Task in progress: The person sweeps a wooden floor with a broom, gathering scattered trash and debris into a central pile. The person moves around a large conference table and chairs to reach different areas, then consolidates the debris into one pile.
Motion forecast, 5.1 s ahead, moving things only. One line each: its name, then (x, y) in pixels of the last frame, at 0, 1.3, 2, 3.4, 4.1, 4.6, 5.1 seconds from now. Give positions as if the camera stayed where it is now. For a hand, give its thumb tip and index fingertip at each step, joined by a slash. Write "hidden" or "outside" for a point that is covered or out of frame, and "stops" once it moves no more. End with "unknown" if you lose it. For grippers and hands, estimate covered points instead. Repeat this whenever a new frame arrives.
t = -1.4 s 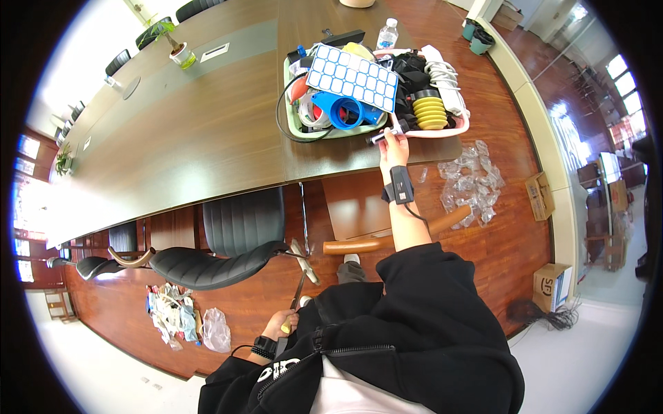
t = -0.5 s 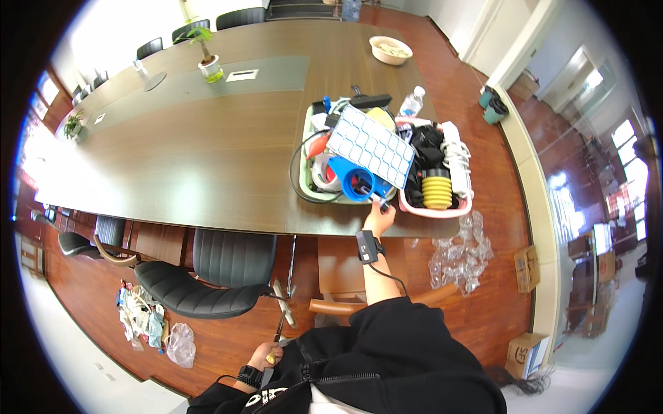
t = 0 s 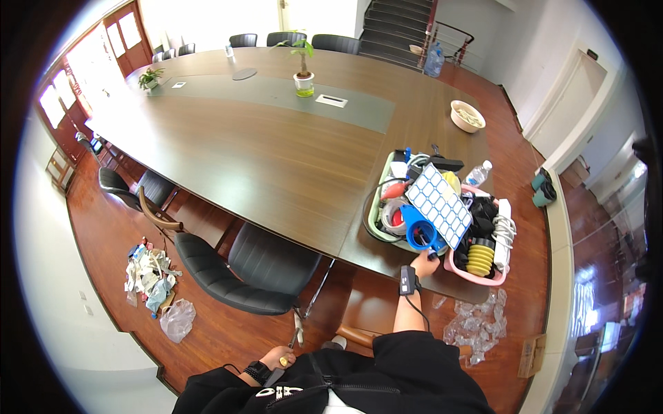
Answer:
broom with yellow grip: (293, 341) (229, 358) (179, 323) (173, 298) (195, 306) (168, 305) (127, 300)
left hand: (292, 349)/(291, 353) (236, 371)/(235, 371) (183, 347)/(183, 347) (169, 321)/(172, 318) (178, 328)/(182, 325) (161, 337)/(166, 331) (133, 322)/(134, 321)
right hand: (427, 245)/(428, 254) (249, 350)/(249, 353) (204, 334)/(206, 342) (182, 320)/(183, 327) (204, 333)/(206, 338) (176, 332)/(174, 337) (139, 327)/(139, 337)

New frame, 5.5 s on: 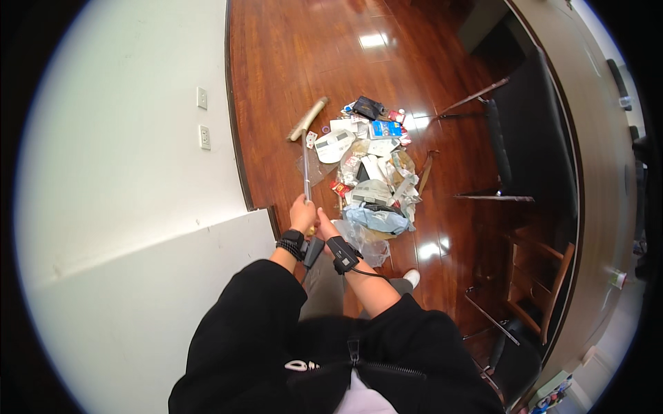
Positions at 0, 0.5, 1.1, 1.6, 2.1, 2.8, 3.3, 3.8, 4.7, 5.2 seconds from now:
broom with yellow grip: (307, 171) (330, 181) (344, 233) (335, 131) (358, 168) (342, 210) (382, 150) (362, 213) (335, 160) (359, 173)
pile of paper and plastic trash: (375, 171) (373, 164) (396, 182) (399, 174) (396, 175) (401, 209) (409, 208) (395, 211) (394, 217) (394, 217)
blue carton: (386, 129) (386, 129) (410, 119) (409, 128) (409, 128) (409, 128) (409, 128) (420, 197) stops
black pouch with gold print: (368, 108) (368, 108) (368, 108) (368, 108) (383, 124) (382, 182) (380, 178) (375, 182) (377, 173) (377, 173)
left hand: (311, 198)/(304, 191) (342, 222)/(328, 202) (345, 286)/(334, 264) (341, 171)/(330, 152) (353, 212)/(345, 190) (324, 253)/(325, 231) (371, 188)/(370, 170) (343, 256)/(344, 233) (337, 199)/(328, 180) (343, 224)/(343, 201)
right hand: (321, 203)/(306, 212) (343, 231)/(335, 240) (343, 294)/(332, 304) (341, 179)/(333, 187) (351, 220)/(338, 224) (320, 259)/(308, 264) (369, 192)/(359, 196) (338, 261)/(325, 268) (335, 213)/(328, 213) (338, 236)/(332, 239)

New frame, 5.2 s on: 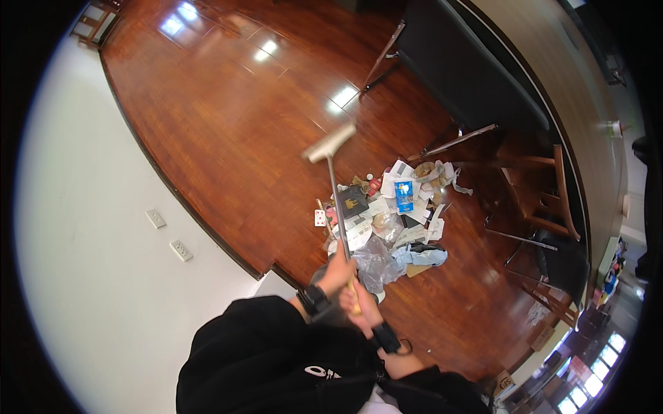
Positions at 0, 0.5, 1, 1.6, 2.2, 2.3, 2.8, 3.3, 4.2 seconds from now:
broom with yellow grip: (339, 209) (350, 161) (365, 221) (406, 207) (401, 239) (412, 242) (417, 237) (412, 233) (400, 244)
pile of paper and plastic trash: (387, 219) (387, 219) (393, 210) (402, 210) (395, 223) (400, 215) (400, 215) (400, 215) (398, 227)
blue carton: (404, 196) (404, 196) (409, 189) (411, 199) (411, 199) (411, 199) (411, 199) (411, 199) (411, 217)
left hand: (354, 260)/(341, 239) (363, 200)/(345, 181) (359, 269)/(348, 246) (391, 244)/(392, 224) (384, 270)/(378, 259) (388, 248)/(389, 252) (373, 230)/(381, 231) (397, 262)/(395, 262) (389, 273)/(383, 281)
right hand: (356, 278)/(352, 283) (364, 214)/(356, 216) (356, 284)/(348, 285) (389, 258)/(378, 262) (372, 289)/(365, 290) (387, 292)/(380, 293) (381, 277)/(380, 279) (388, 272)/(382, 278) (380, 292)/(372, 294)

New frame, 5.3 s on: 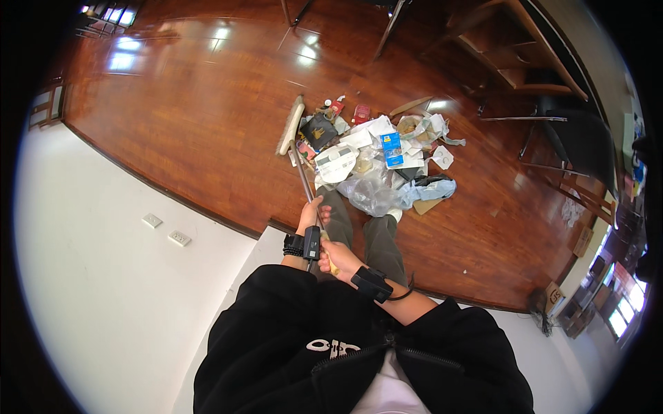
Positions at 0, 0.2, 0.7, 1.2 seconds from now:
broom with yellow grip: (306, 184) (316, 185) (345, 184) (371, 203)
pile of paper and plastic trash: (373, 160) (376, 160) (387, 159) (410, 170)
blue carton: (392, 149) (392, 149) (394, 148) (427, 158)
black pouch with gold print: (318, 131) (324, 132) (351, 137) (379, 154)
left hand: (320, 195)/(321, 201) (326, 197)/(330, 201) (357, 208)/(363, 218) (367, 214)/(383, 217)
right hand: (321, 238)/(322, 248) (323, 237)/(322, 248) (360, 247)/(360, 258) (387, 256)/(388, 266)

